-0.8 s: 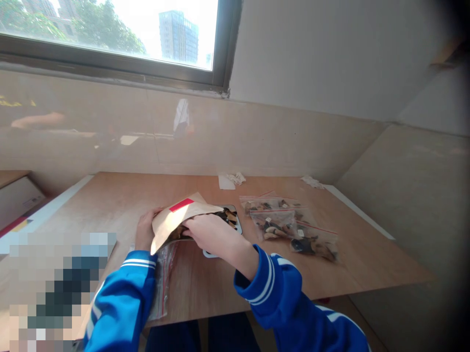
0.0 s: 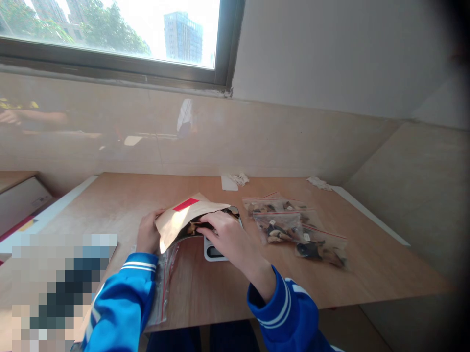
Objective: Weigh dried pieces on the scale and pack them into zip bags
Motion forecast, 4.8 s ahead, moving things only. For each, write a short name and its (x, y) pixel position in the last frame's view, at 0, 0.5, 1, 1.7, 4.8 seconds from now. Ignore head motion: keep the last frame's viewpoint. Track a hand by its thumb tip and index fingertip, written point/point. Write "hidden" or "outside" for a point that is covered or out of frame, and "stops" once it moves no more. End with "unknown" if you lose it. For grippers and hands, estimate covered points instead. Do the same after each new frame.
kraft paper pouch with red label: (187, 218) (173, 191) (173, 191) (173, 191) (189, 221)
left hand: (168, 224)/(165, 213) (169, 220)/(163, 221) (169, 217)/(161, 223) (169, 218)/(162, 222) (162, 221)/(156, 208)
right hand: (200, 229)/(195, 225) (231, 215)/(231, 212) (218, 211)/(219, 209) (217, 205)/(215, 204) (179, 223)/(173, 216)

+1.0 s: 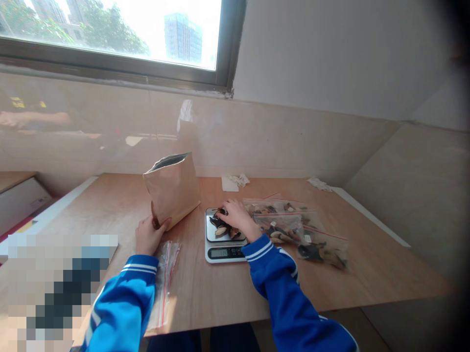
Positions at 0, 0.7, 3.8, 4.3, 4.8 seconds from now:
kraft paper pouch with red label: (173, 192) (173, 192) (189, 223) (179, 203) (171, 191)
left hand: (169, 219)/(161, 224) (169, 219)/(162, 223) (162, 222)/(156, 209) (163, 222)/(154, 217) (167, 220)/(157, 221)
right hand: (218, 212)/(219, 210) (217, 206)/(216, 205) (179, 224)/(173, 218) (212, 205)/(207, 196) (214, 233)/(208, 235)

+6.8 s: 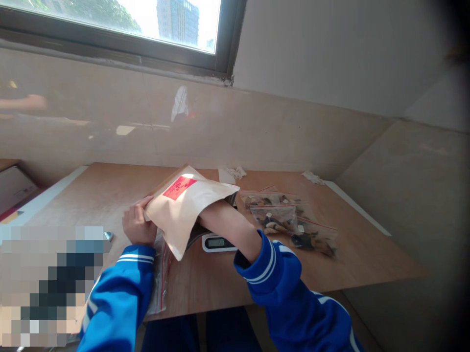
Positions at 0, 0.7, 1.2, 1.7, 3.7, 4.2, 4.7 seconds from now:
kraft paper pouch with red label: (184, 206) (174, 185) (164, 181) (160, 178) stops
clear zip bag with red seal: (158, 277) (158, 277) (158, 277) (158, 277) (188, 210) stops
left hand: (156, 209)/(151, 199) (159, 210)/(150, 207) (165, 210)/(151, 208) unknown

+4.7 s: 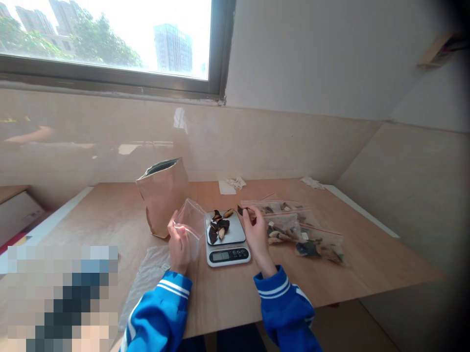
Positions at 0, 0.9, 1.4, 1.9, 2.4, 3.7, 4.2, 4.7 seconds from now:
bunch of brown dried pieces: (220, 226) (220, 226) (223, 224) (224, 203) (190, 238) (188, 238) (187, 238) (185, 241)
left hand: (182, 228)/(180, 218) (177, 225)/(174, 212) (180, 224)/(177, 213) (182, 225)/(180, 214) (180, 225)/(176, 215) (173, 224)/(170, 215) (177, 224)/(176, 215) (176, 224)/(174, 217)
right hand: (246, 210)/(243, 208) (218, 213)/(216, 206) (221, 215)/(225, 216) (227, 187)/(220, 198) (191, 202)/(191, 201) (217, 225)/(218, 222) (203, 202)/(200, 204) (184, 213)/(185, 211)

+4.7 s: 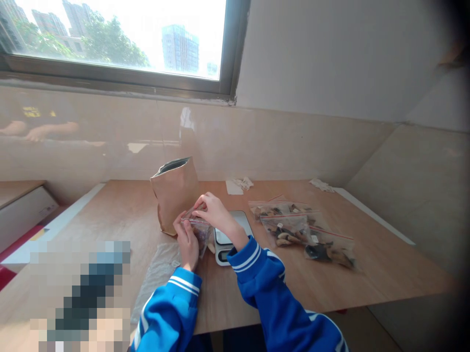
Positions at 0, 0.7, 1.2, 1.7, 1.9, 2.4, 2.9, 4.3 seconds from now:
clear zip bag with red seal: (198, 231) (192, 226) (193, 228) (195, 229) (195, 229) (198, 230) (218, 235) (237, 259)
bunch of brown dried pieces: (201, 238) (194, 235) (196, 235) (197, 236) (198, 236) (200, 237) (221, 243) (237, 265)
left hand: (186, 222)/(184, 214) (171, 224)/(174, 217) unknown
right hand: (195, 211)/(196, 209) (213, 257)/(201, 253) (219, 204)/(215, 191) (233, 227)/(231, 226) (241, 212)/(240, 212) (228, 214)/(223, 212) (234, 228)/(228, 228) (265, 243)/(259, 240)

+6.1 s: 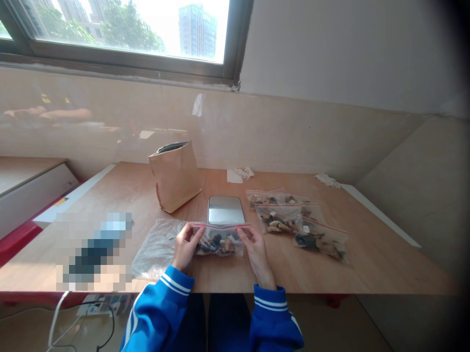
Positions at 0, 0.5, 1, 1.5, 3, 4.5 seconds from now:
left hand: (204, 229)/(203, 228) (207, 230)/(207, 230) (207, 232)/(208, 231) (210, 235)/(211, 233) (209, 235)/(208, 240) (205, 230)/(207, 236)
right hand: (239, 229)/(237, 228) (242, 229)/(240, 228) (235, 233)/(234, 232) (233, 235)/(229, 233) (220, 236)/(221, 238) (229, 228)/(221, 234)

